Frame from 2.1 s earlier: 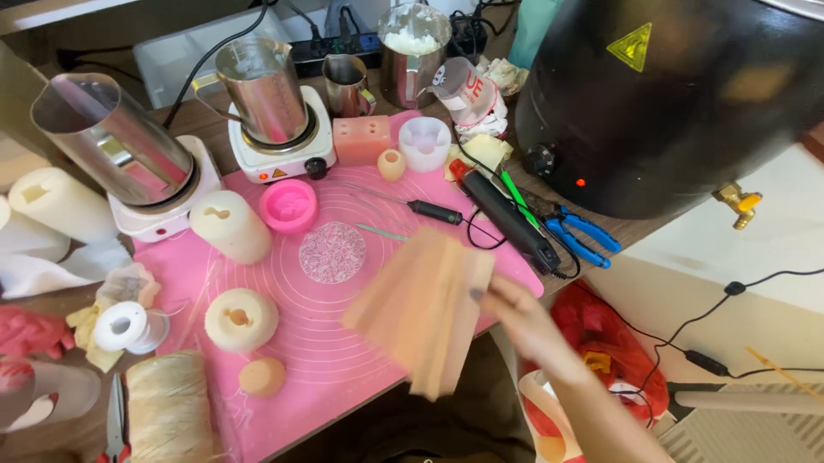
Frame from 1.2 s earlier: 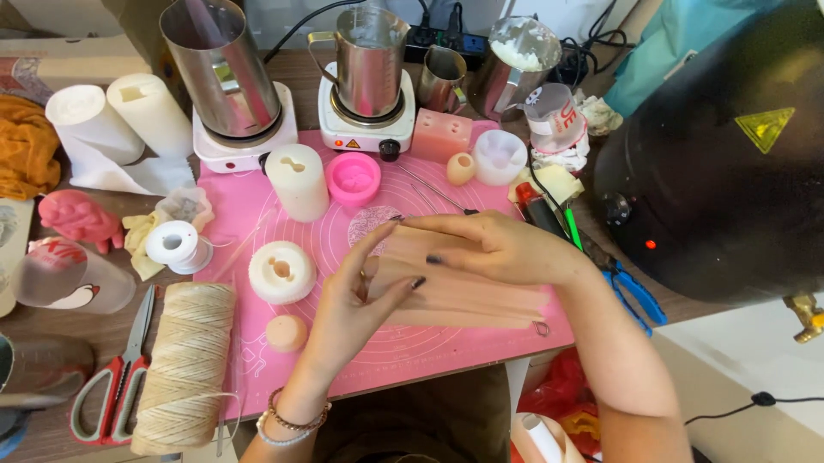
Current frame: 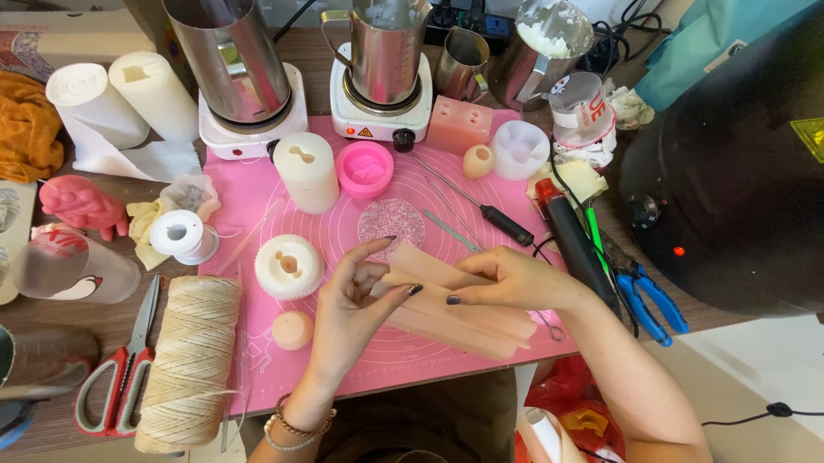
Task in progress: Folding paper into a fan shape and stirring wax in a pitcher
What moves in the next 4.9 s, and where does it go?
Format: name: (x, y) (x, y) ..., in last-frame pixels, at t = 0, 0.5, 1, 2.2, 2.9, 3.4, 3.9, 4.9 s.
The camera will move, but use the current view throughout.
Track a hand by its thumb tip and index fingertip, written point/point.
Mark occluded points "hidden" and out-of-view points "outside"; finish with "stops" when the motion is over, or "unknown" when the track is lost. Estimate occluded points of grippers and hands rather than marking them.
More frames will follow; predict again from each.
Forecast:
peach pleated paper sheet: (451, 306) (459, 306) (446, 302) (430, 331) (443, 321) (447, 313) (461, 317) (439, 331)
left hand: (415, 290)/(390, 241) (418, 310)/(395, 236) (381, 320)/(388, 258) (402, 320)/(394, 317) (387, 332)/(376, 325) (378, 319)/(354, 312) (388, 331)/(381, 313) (387, 367)/(388, 350)
right hand: (460, 299)/(441, 290) (457, 296)/(435, 275) (444, 329)/(429, 302) (450, 327)/(443, 326) (498, 337)/(495, 311) (502, 319)/(518, 273) (518, 331)/(520, 300) (491, 401)/(503, 350)

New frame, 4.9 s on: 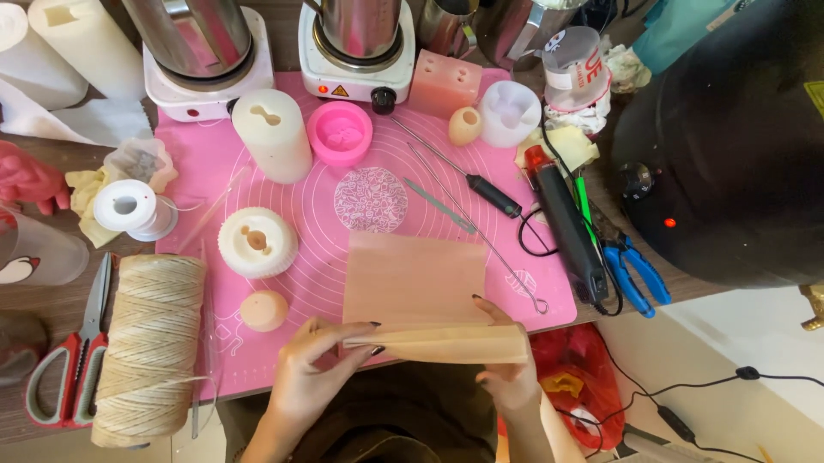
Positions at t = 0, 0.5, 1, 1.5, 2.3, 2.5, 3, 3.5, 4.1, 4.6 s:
peach pleated paper sheet: (425, 309) (417, 284) (407, 273) (407, 275) (380, 288) (374, 271) (377, 280) (386, 272) (417, 278) (423, 276)
left hand: (372, 348)/(373, 330) (375, 320)/(354, 281) (388, 326)/(375, 300) (398, 317)/(390, 291) (391, 304)/(390, 295) (389, 297)/(383, 277) (398, 304)/(398, 291) (405, 295)/(400, 307) (428, 289)/(394, 285) (431, 286)/(372, 218)
right hand: (479, 378)/(491, 325) (479, 333)/(498, 320) (489, 328)/(484, 328) (462, 334)/(462, 325) (434, 363)/(439, 321) (447, 362)/(446, 285) (423, 308)/(419, 287) (403, 313)/(403, 293) (412, 322)/(410, 314) (410, 316)/(409, 303)

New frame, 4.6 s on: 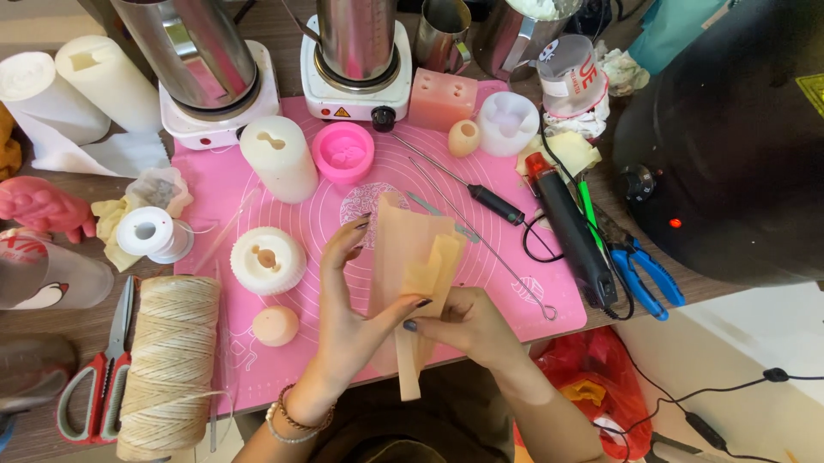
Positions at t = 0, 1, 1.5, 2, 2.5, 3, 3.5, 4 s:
peach pleated paper sheet: (415, 286) (436, 311) (435, 320) (463, 346) (482, 355) (492, 365) (489, 371) (444, 220)
left hand: (421, 296)/(359, 232) (427, 355)/(413, 289) (432, 326)/(428, 286) (447, 366)/(463, 350) (467, 385)/(481, 368) (461, 418)/(481, 402) (446, 415)/(467, 412) (394, 326)/(367, 295)
right hand: (406, 325)/(405, 312) (446, 317)/(448, 297) (457, 303)/(442, 282) (475, 324)/(450, 300) (484, 326)/(450, 306) (507, 350)/(491, 355) (509, 377)/(512, 381) (488, 279)/(475, 271)

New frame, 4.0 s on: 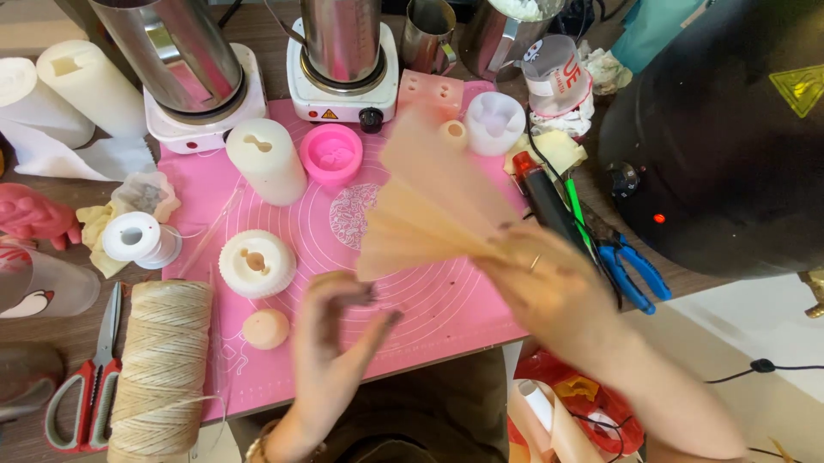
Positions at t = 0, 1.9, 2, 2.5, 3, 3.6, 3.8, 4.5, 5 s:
peach pleated paper sheet: (438, 212) (384, 270) (389, 271) (388, 274) (413, 268) (411, 280) (408, 279) (402, 290) (409, 291)
left hand: (390, 318)/(363, 287) (386, 324)/(383, 311) (388, 314)/(384, 306) (392, 303)/(395, 290) (395, 303)/(401, 292) (400, 324)/(407, 312) (405, 326)/(408, 308) (386, 293)/(375, 269) (392, 277)/(387, 275)
right hand: (482, 270)/(469, 262) (408, 319)/(395, 304) (410, 308)/(396, 298) (410, 302)/(397, 293) (407, 304)/(409, 283) (396, 316)/(407, 308) (406, 310)/(408, 307) (455, 290)/(470, 246) (440, 306)/(440, 287)

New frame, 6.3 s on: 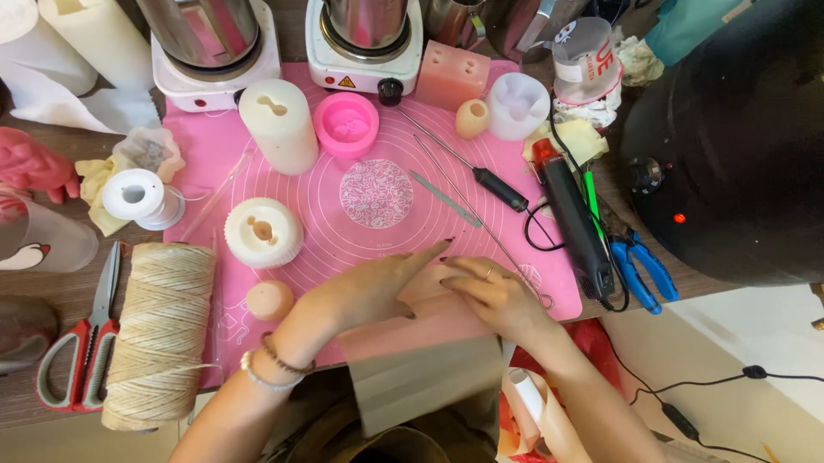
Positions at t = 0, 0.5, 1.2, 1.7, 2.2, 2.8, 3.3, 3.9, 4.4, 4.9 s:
peach pleated paper sheet: (422, 341) (416, 322) (412, 337) (411, 333) (409, 337) (412, 340) (412, 336) (418, 332) (418, 334) (417, 326)
left hand: (407, 316)/(442, 250) (400, 315)/(406, 286) (411, 351)/(412, 298) (404, 339)/(399, 299) (385, 324)/(393, 308) (390, 330)/(387, 321) (387, 321)/(389, 319) (376, 322)/(393, 310) (366, 337)/(396, 310) (374, 305)/(388, 297)
right hand: (457, 289)/(447, 288) (461, 291)/(449, 288) (448, 329)/(432, 303) (431, 331)/(430, 299) (438, 325)/(425, 303) (436, 321)/(427, 315) (437, 317)/(431, 314) (449, 320)/(430, 312) (459, 314)/(431, 310) (451, 297)/(433, 288)

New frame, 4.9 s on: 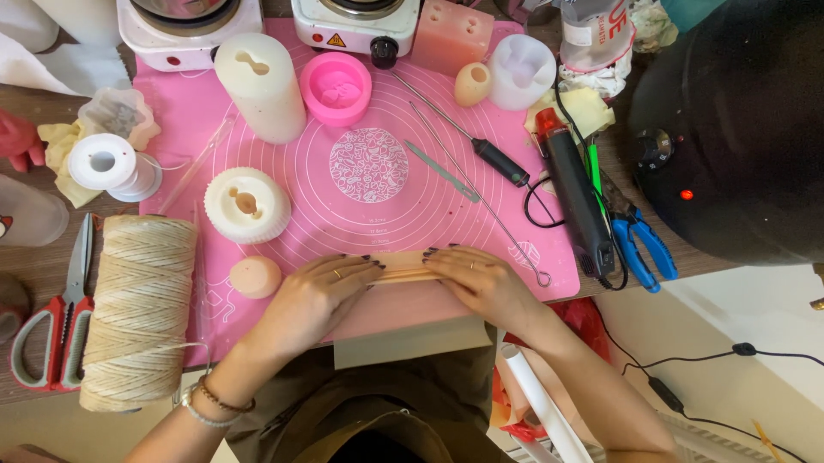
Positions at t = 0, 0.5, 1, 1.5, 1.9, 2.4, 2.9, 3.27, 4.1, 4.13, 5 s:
left hand: (363, 284)/(378, 276) (355, 291)/(383, 281) (359, 308)/(377, 295) (386, 306)/(393, 278) (377, 309)/(392, 289) (372, 297)/(392, 271) (376, 275)/(381, 273) (376, 302)/(380, 301) (394, 285)/(388, 271) (398, 281)/(393, 258) (396, 306)/(404, 266)
right hand: (443, 276)/(425, 267) (441, 284)/(419, 279) (442, 296)/(424, 293) (455, 292)/(429, 293) (453, 298)/(421, 295) (453, 283)/(430, 271) (443, 272)/(433, 267) (440, 296)/(433, 292) (439, 300)/(429, 291) (437, 301)/(429, 291) (438, 301)/(423, 282)

